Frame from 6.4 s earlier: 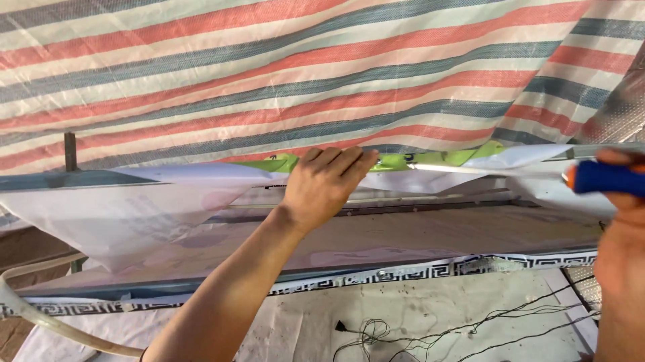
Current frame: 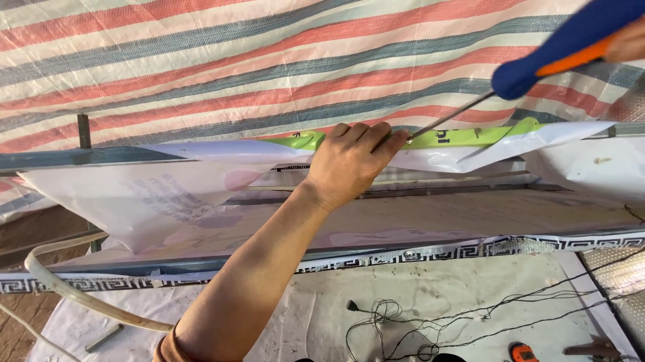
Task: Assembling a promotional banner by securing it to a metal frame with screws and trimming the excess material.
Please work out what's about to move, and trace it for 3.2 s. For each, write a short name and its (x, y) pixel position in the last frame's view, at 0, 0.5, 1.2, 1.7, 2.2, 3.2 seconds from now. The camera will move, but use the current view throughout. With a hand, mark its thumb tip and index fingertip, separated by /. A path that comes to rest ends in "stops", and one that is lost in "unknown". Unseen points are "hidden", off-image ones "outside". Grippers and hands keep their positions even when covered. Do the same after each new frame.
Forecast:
blue and orange screwdriver: hidden hidden (504, 87) (529, 60) (502, 69) (479, 68)
green printed banner: (383, 149) (390, 143) (398, 144) stops
left hand: (385, 139)/(400, 133) (371, 138)/(399, 129) (381, 134)/(399, 128) stops

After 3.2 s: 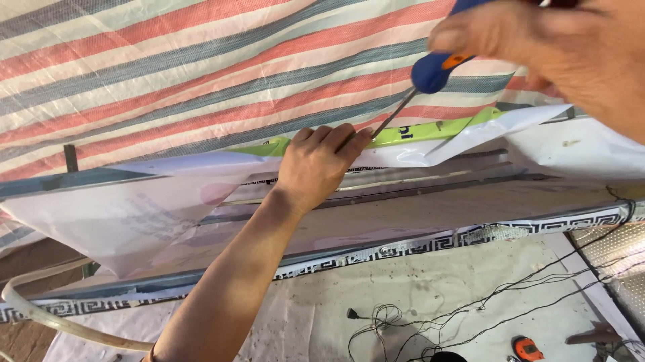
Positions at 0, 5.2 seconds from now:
blue and orange screwdriver: (438, 68) outside
right hand: (466, 13)/(495, 28) outside

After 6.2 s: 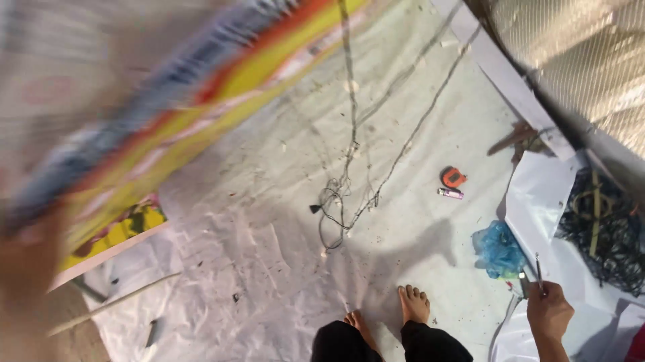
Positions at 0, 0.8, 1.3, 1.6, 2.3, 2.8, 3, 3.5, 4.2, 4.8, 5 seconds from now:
blue and orange screwdriver: (540, 280) outside (73, 193) (82, 193) (72, 152) (31, 179) (30, 204) (70, 216) outside outside outside
metal sign frame: (141, 111) (113, 211) (128, 237) (95, 253) (81, 247) (91, 256) (88, 265) (91, 275) (69, 277) stops
left hand: (86, 211)/(46, 188) (46, 289)/(1, 256) outside outside outside outside outside outside outside outside outside
right hand: (535, 283)/(541, 284) outside (87, 182)/(67, 185) (88, 190)/(81, 193) (77, 157)/(77, 154) (23, 196)/(45, 203) (19, 221)/(41, 226) (68, 230)/(75, 225) outside outside outside

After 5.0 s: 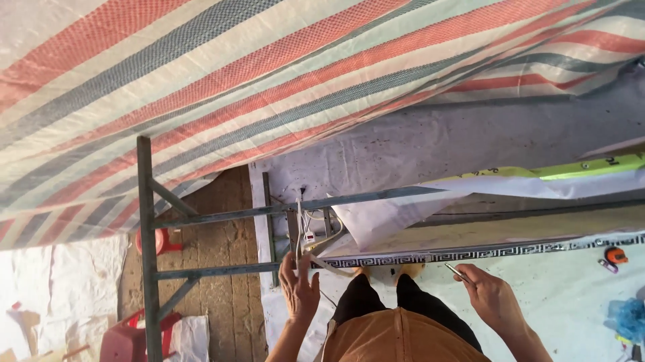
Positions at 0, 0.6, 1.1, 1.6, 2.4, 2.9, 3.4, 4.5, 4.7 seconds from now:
blue and orange screwdriver: (461, 275) (471, 273) (454, 274) (424, 273) (423, 278) (419, 283) (405, 277) (391, 285) (406, 309)
cream plastic strip: (314, 258) (323, 263) (323, 263) (287, 260) (273, 227) (269, 231) (261, 233) (324, 249) (324, 249)
white power cord: (299, 241) (237, 248) (232, 221) stops
left hand: (314, 271)/(307, 255) (220, 275)/(224, 262) (338, 284)/(332, 271) (289, 271)/(286, 282) (249, 223)/(240, 231) (236, 234)/(232, 230) (248, 255)/(237, 243) (318, 187)/(327, 171) (332, 200)/(348, 191)
right hand: (463, 280)/(458, 271) (481, 279)/(472, 270) (456, 280)/(452, 273) (426, 279)/(425, 273) (424, 283)/(426, 280) (421, 289)/(423, 286) (406, 283)/(406, 278) (389, 287)/(390, 284) (401, 314)/(401, 310)

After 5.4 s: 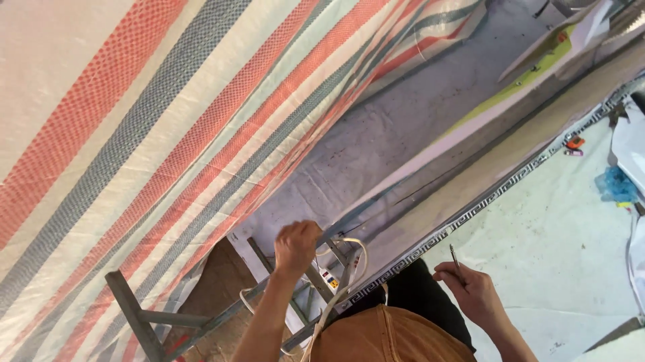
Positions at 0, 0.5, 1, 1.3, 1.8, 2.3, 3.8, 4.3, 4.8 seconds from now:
blue and orange screwdriver: (457, 265) (444, 225) (385, 213) (378, 210) (379, 214) (398, 238) (403, 247) (545, 251) outside
green printed banner: (469, 129) (463, 136) (447, 141) (436, 145) (429, 149) (431, 164) (450, 147) (449, 137) (535, 82)
left hand: (312, 228)/(316, 234) (322, 242)/(326, 246) (322, 234)/(319, 237) (315, 224)/(315, 226) (307, 231)/(305, 234) (327, 257)/(325, 259) (317, 262)/(326, 244) (363, 223)/(355, 208) (525, 82)/(516, 80)
right hand: (443, 275)/(437, 272) (423, 223)/(420, 231) (355, 196)/(363, 214) (355, 195)/(357, 209) (354, 197)/(358, 210) (375, 220)/(379, 233) (384, 226)/(382, 241) (524, 227)/(523, 240) outside

